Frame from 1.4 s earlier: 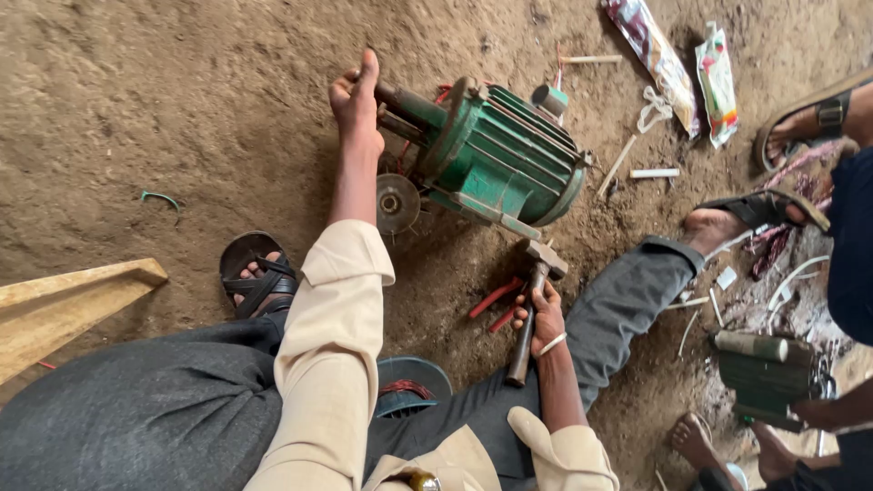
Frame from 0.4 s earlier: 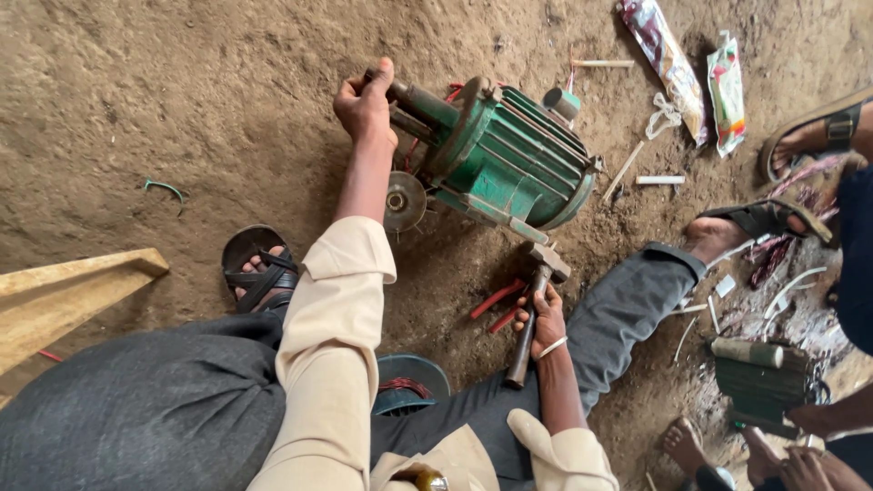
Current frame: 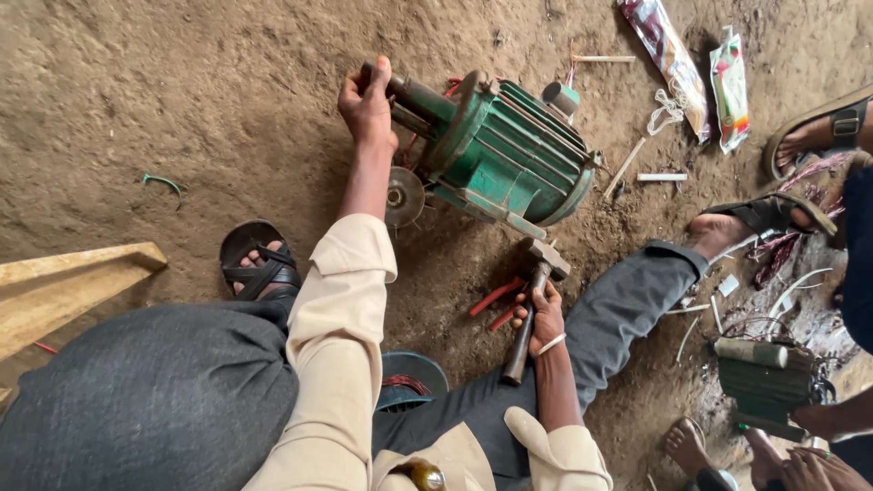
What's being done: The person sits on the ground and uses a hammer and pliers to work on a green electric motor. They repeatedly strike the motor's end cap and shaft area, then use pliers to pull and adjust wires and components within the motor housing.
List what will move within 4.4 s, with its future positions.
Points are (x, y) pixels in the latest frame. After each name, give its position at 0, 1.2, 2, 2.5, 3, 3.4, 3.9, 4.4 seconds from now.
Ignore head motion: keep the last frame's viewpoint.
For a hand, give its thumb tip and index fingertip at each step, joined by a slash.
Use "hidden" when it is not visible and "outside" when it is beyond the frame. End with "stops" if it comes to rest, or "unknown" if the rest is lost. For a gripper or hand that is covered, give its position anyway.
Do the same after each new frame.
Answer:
green electric motor: (510, 151) (536, 170) (560, 205) stops
hammer with dark handle: (535, 297) (517, 302) (522, 302) (527, 274) (526, 298) stops
red-handled pliers: (509, 295) (509, 295) (509, 295) (509, 295) (509, 295) (509, 295) (511, 297) (540, 304)
round metal fan impeller: (397, 196) (397, 196) (417, 225) (399, 334) stops
left hand: (380, 60)/(374, 71) (378, 47)/(370, 57) (401, 221)/(368, 197) (439, 206)/(422, 206) unknown
right hand: (538, 288)/(542, 276) (502, 291)/(503, 299) (504, 282)/(503, 291) (505, 266)/(523, 265) (561, 266)/(548, 265) (498, 288)/(523, 285) (513, 294)/(521, 300) (540, 295)/(525, 302)

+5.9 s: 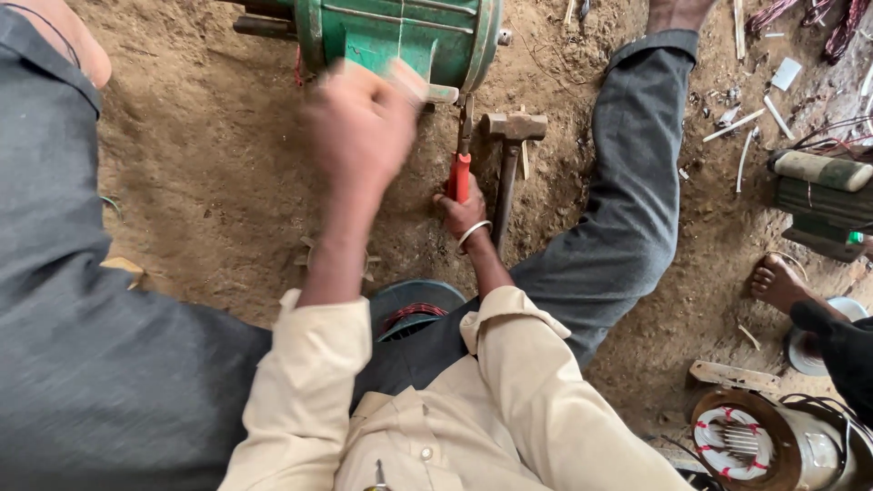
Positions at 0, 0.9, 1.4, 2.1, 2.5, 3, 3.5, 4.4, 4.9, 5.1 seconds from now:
green electric motor: (402, 33) (396, 52) (397, 62) (396, 66) (407, 113) (396, 59) (397, 21) (405, 18) (400, 36) (398, 43)
red-handled pliers: (462, 154) (459, 164) (453, 165) (467, 168) (464, 183) (475, 178) (592, 33) outside outside (536, 32)
left hand: (387, 90)/(379, 118) (311, 84)/(316, 98) (304, 86)/(314, 100) (307, 93)/(311, 104) (308, 115)/(310, 124) (297, 94)/(296, 100) outside outside unknown
right hand: (438, 197)/(452, 173) (449, 218)/(452, 196) (449, 218)/(450, 189) (458, 212)/(463, 184) (458, 233)/(455, 200) (486, 215)/(476, 209) (573, 98)/(572, 104) outside (571, 33)/outside (570, 77)/(556, 20)

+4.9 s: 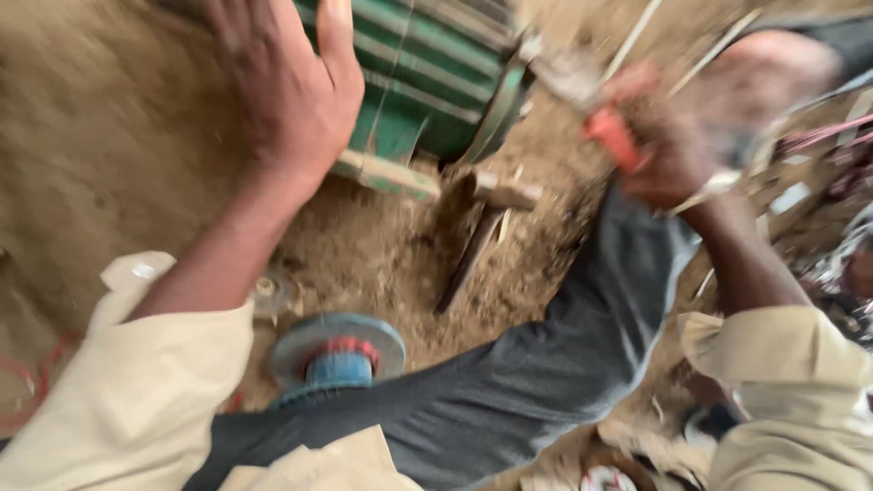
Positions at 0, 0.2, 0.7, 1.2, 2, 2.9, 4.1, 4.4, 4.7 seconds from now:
green electric motor: (406, 69) (402, 78) outside outside (335, 244) (353, 169) (354, 156) (353, 162) (386, 131)
red-handled pliers: (597, 109) (574, 150) (604, 153) (604, 153) (604, 153) (604, 153) (546, 88) (539, 188) (475, 439)
right hand: (611, 139)/(633, 82) (589, 181)/(600, 118) outside/(633, 10) outside (479, 253)/(507, 176) (502, 179)/(581, 148) (566, 109)/(586, 95) (580, 154)/(577, 141) (585, 299)/(565, 282)

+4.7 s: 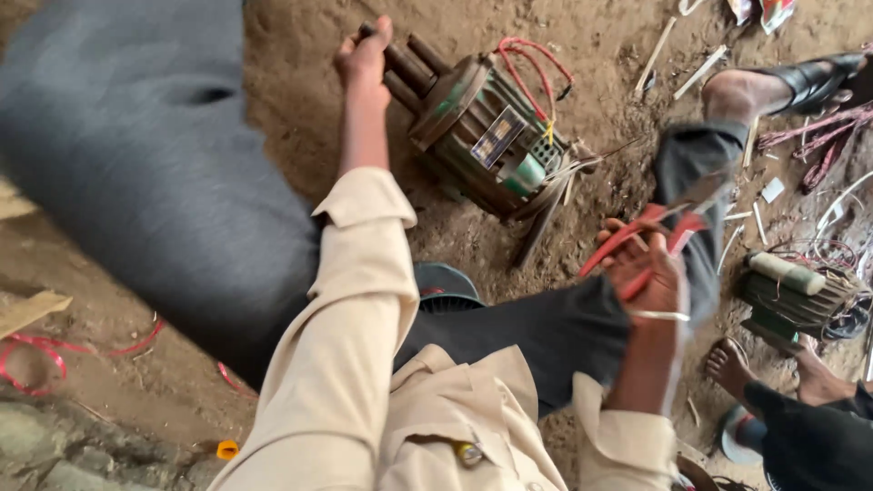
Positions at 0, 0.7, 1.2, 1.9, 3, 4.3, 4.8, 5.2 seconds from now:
green electric motor: (491, 136) (463, 146) (496, 148) (511, 151) (501, 146) (494, 144) (504, 146) (514, 149)
red-handled pliers: (668, 221) (673, 215) (693, 217) (671, 225) (670, 188) (667, 183) (652, 186) (669, 207)
left hand: (386, 24)/(364, 34) (362, 13)/(339, 26) (446, 44)/(447, 44) (484, 61)/(499, 52) (473, 64)/(486, 55) (465, 57)/(461, 66) unknown
right hand: (661, 241)/(644, 232) (621, 245)/(626, 210) (603, 235)/(618, 208) (604, 253)/(590, 238) (604, 237)/(610, 209) (604, 230)/(610, 205) (605, 240)/(607, 220) (596, 254)/(595, 222)

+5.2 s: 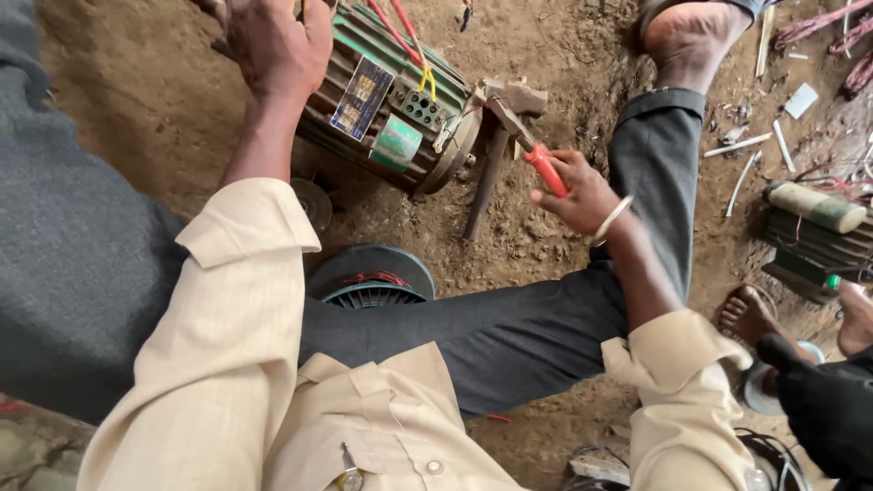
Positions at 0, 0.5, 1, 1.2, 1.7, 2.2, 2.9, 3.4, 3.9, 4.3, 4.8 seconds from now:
green electric motor: (384, 100) (384, 103) (385, 93) (386, 90) (372, 111) (374, 124) (376, 125) (378, 127) stops
red-handled pliers: (532, 147) (529, 140) (528, 123) (532, 133) (520, 165) (514, 167) (517, 165) (522, 149) (519, 181) (521, 171) (521, 167)
right hand: (535, 201)/(533, 163) (539, 174)/(552, 139) (549, 159)/(558, 111) (546, 163)/(558, 112) (533, 230)/(525, 175) (526, 215)/(528, 174) (524, 189)/(553, 149) (544, 184)/(548, 135) (539, 222)/(523, 170) (532, 226)/(550, 171) (530, 194)/(568, 157)

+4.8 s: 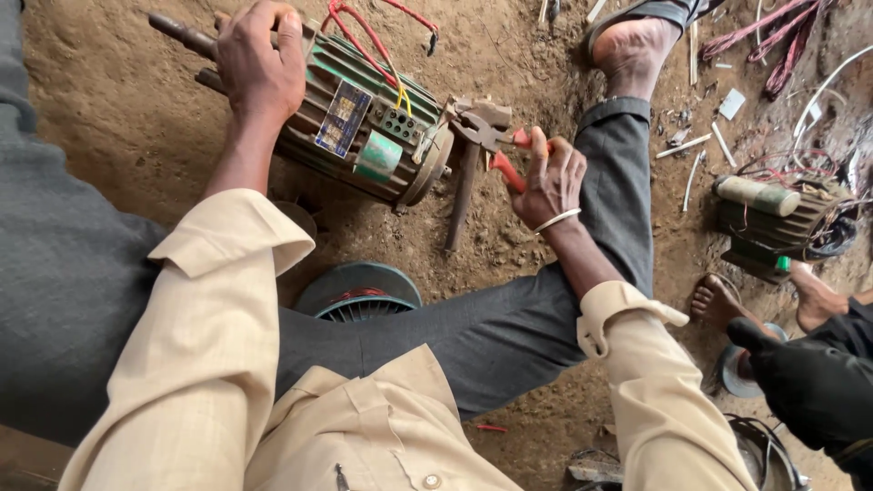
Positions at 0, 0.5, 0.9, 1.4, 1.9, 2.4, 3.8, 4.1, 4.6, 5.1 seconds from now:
green electric motor: (362, 116) (344, 105) (344, 105) (344, 105) (344, 105) (344, 105) (344, 105) (357, 134) (363, 121) (365, 130)
red-handled pliers: (498, 145) (501, 146) (495, 124) (497, 117) (487, 121) (492, 130) (520, 160) (509, 155) (510, 147) (510, 147)
left hand: (287, 15)/(288, 24) (424, 192)/(425, 158) (535, 142)/(545, 113) (538, 141)/(544, 112) (541, 143)/(537, 125) (542, 151)/(552, 120) (421, 188)/(422, 185) (269, 22)/(265, 52) (294, 24)/(285, 28) (298, 29)/(292, 29)
right hand: (509, 171)/(540, 127) (515, 171)/(536, 131) (520, 170)/(545, 126) (527, 163)/(557, 126) (522, 165)/(533, 129) (527, 181)/(545, 135) (527, 209)/(523, 195) (507, 191)/(524, 161) (488, 183)/(499, 162) (490, 189)/(535, 152)

